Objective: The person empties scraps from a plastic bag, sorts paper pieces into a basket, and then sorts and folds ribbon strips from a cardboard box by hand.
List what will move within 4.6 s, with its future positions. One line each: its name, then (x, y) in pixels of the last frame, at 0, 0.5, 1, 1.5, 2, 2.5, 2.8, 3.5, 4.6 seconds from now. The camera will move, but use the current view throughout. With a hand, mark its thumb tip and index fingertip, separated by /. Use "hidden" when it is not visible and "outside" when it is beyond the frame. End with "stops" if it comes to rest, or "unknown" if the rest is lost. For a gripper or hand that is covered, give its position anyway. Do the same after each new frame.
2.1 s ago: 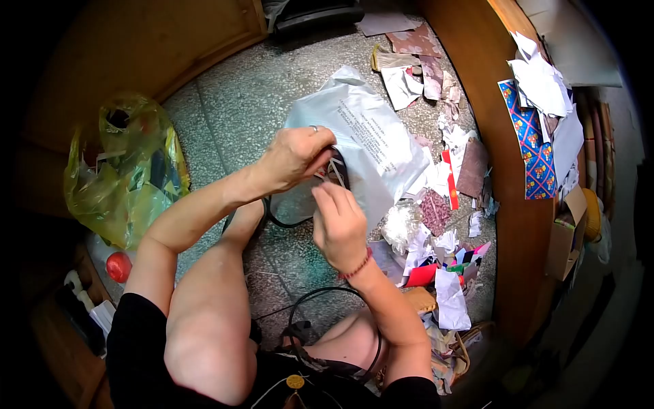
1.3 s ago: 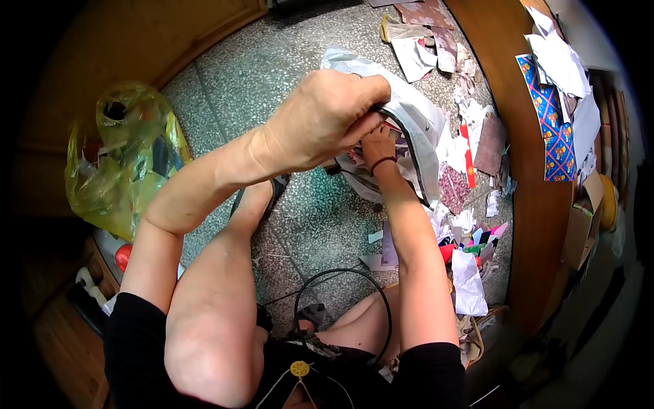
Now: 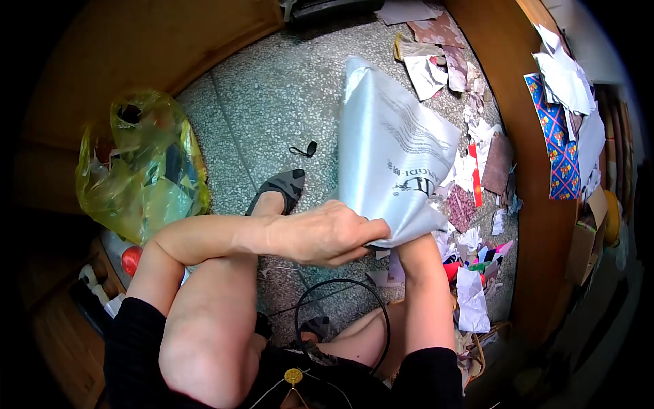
white printed plastic bag: (393, 153) (388, 167) (383, 166) (386, 187) (356, 205) (364, 210) (364, 211) (371, 177) (325, 109)
small black cord loop: (305, 150) (305, 150) (311, 149) (340, 126) (303, 92) (275, 69) (275, 69) (275, 69) hidden
left hand: (360, 248)/(386, 233) (372, 286)/(391, 271) (315, 156)/(310, 145) (344, 118)/(346, 119) (410, 123)/(405, 116) (409, 132)/(395, 121) (390, 140)/(382, 130) (358, 116)/(351, 111) (395, 192)/(423, 177)
right hand: (395, 218)/(404, 205) (399, 230)/(408, 218) (402, 231)/(411, 220) (415, 256)/(424, 246) (372, 286)/(379, 279) (359, 278)/(367, 273) (370, 255)/(379, 251) (382, 196)/(389, 192) (417, 217)/(442, 236)

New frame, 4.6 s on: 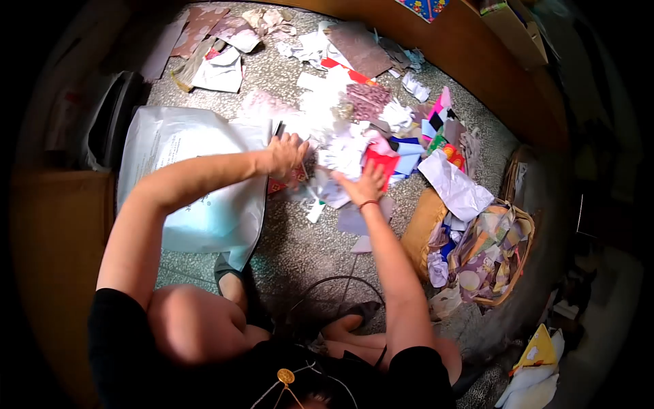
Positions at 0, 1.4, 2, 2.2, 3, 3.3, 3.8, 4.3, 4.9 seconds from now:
white printed plastic bag: (194, 184) (194, 184) (194, 184) (194, 184) (194, 184) (194, 184) (194, 184) (170, 188) (184, 192)
bunch of white and beige paper scraps: hidden (346, 93) (323, 96) (337, 106) (483, 235) (452, 231) (449, 240) (442, 251) (442, 251)
stack of colorful paper pieces: hidden hidden hidden hidden (342, 186) (342, 186) (342, 186) (342, 186) (317, 161)
left hand: (292, 185)/(299, 145) (247, 77)/(246, 64) (305, 126)/(303, 119) (319, 146)/(325, 131) (311, 180)/(326, 164) (309, 185)/(323, 179) (276, 218)/(285, 212) (222, 222)/(214, 217) (295, 198)/(292, 168)
right hand: (334, 176)/(375, 160) (368, 137)/(379, 126) (315, 122)/(312, 116) (319, 131)/(317, 124) (463, 266)/(466, 262) (441, 259)/(446, 250) (421, 260)/(419, 259) (385, 198)/(388, 189) (301, 178)/(328, 160)

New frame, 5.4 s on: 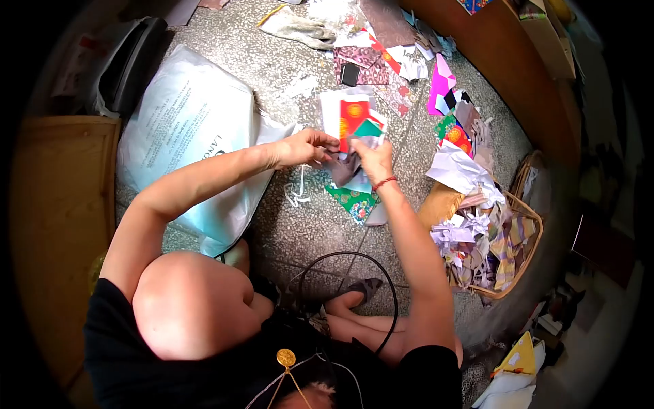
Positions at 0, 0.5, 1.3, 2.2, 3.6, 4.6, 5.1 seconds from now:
woven wicker basket: (482, 237) (482, 237) (482, 237) (482, 237) (499, 228) (489, 211) (488, 210)
stack of colorful paper pieces: (354, 128) (380, 193) (397, 155) (490, 233) (500, 229) hidden hidden
left hand: (323, 159)/(339, 145) (301, 197)/(299, 174) (353, 177)/(381, 128) (310, 158)/(324, 146) (325, 42)/(320, 38) outside unknown
right hand: (352, 141)/(355, 144) (380, 204)/(393, 198) (389, 176)/(394, 161) (469, 194)/(476, 182) (532, 240)/(531, 240) (532, 227)/(530, 233) unknown

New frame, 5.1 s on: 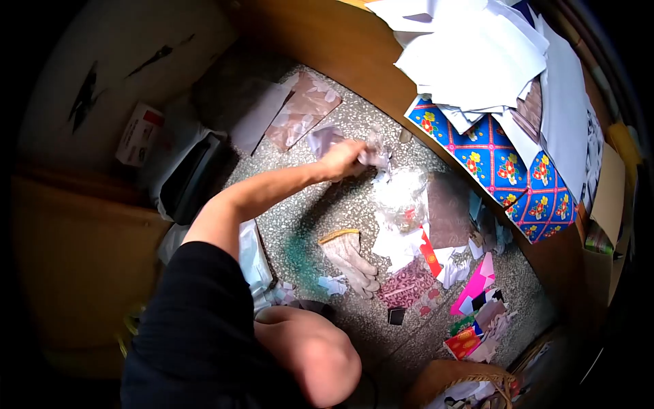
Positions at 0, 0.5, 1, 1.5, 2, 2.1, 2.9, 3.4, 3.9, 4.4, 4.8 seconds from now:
crumpled clear plastic wrap: (402, 199) (402, 199) (402, 199) (423, 237) (411, 278) (408, 248) (307, 87) stops
woven wicker basket: (462, 397) (463, 395) (461, 403) (476, 403) stops
bundle of mauve patterned and white paper scraps: (327, 123) (285, 110) (357, 189) (384, 245) (380, 273) (368, 254) (401, 240) (410, 258) (414, 263) (446, 278) (444, 308)

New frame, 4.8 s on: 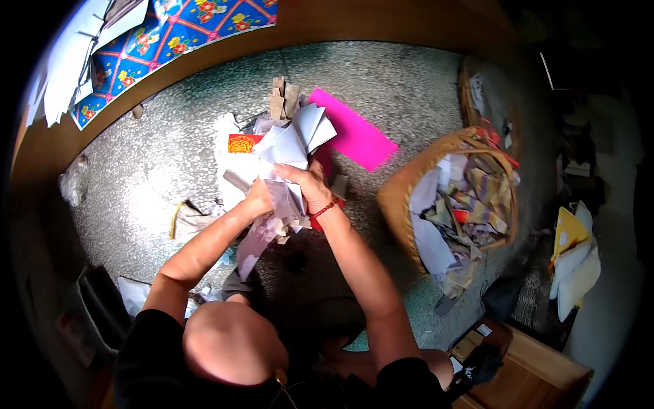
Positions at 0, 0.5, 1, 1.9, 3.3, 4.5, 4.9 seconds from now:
bundle of mauve patterned and white paper scraps: (278, 164) (469, 212) (433, 220) (441, 214) stops
bright pink paper with scraps: (353, 131) (353, 131) (353, 131) (351, 137) (288, 148) (293, 124) (280, 162)
left hand: (292, 187)/(292, 174) (460, 226)/(458, 195) (380, 198)/(388, 193) (338, 144)/(347, 111) (258, 156)/(274, 141) (249, 165)/(257, 140) (282, 214)/(282, 196)
right hand: (281, 167)/(279, 156) (472, 198)/(480, 184) (446, 218)/(460, 206) (435, 224)/(444, 211) (300, 243)/(301, 221) (312, 156)/(312, 133) (271, 176)/(275, 164)

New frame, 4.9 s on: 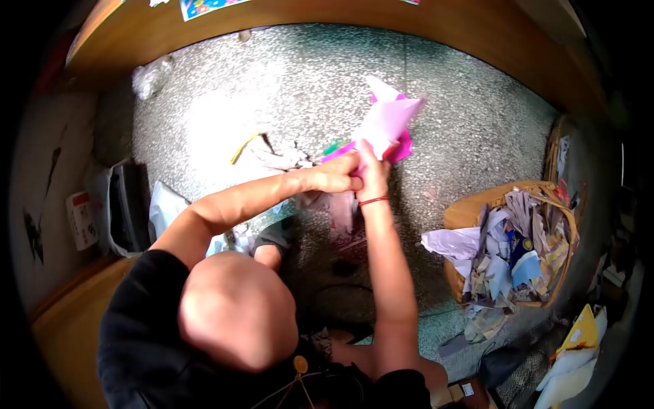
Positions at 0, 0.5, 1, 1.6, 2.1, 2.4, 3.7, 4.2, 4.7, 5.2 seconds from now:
work glove with yellow cuff: (268, 153) (269, 166) (260, 149) (260, 167) (253, 151) (275, 163) (183, 158) (179, 161) stops
bright pink paper with scraps: (378, 133) (355, 226) (347, 239) (337, 191) (374, 131) (349, 146) (329, 195) (350, 174) (342, 179) (342, 259)
white zigzag paper scrap: hidden (303, 161) (303, 161) (303, 161) (303, 161) (303, 161) (303, 161) (279, 157) (300, 170) (307, 176)
left hand: (361, 183)/(366, 167) (281, 187)/(292, 162) (265, 156)/(265, 130) (275, 168)/(274, 145) (252, 167)/(249, 145) (267, 174)/(278, 151) (192, 147)/(179, 129) (270, 166)/(277, 151) (295, 170)/(300, 164) (301, 179)/(304, 170)
right hand: (363, 143)/(369, 134) (372, 223)/(372, 214) (364, 233)/(366, 206) (359, 180)/(357, 167) (381, 130)/(411, 97) (363, 142)/(369, 131) (352, 191)/(356, 180) (365, 175)/(373, 167) (368, 172)/(370, 159) (361, 252)/(360, 225)

